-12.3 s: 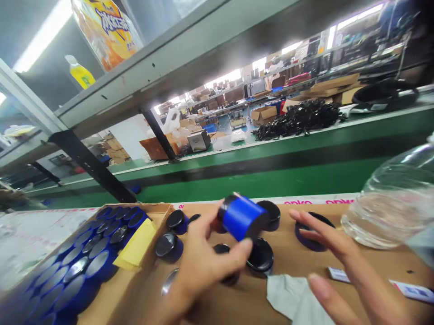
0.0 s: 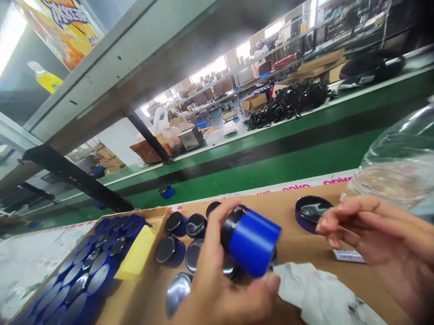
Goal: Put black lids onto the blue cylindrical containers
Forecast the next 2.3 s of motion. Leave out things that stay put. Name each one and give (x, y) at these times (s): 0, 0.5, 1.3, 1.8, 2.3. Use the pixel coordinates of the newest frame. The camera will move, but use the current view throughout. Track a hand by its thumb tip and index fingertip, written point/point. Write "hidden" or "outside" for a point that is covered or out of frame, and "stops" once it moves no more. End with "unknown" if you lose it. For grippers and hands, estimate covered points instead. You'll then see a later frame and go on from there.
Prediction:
blue cylindrical container with black lid: (251, 240) (230, 168) (314, 236) (338, 263) (330, 256)
left hand: (282, 270)/(241, 198) (237, 169)/(231, 159) (295, 257)/(312, 207) (318, 282)/(323, 217) (322, 281)/(350, 214)
right hand: (296, 231)/(289, 225) (293, 238)/(279, 224) (358, 214)/(307, 208) unknown

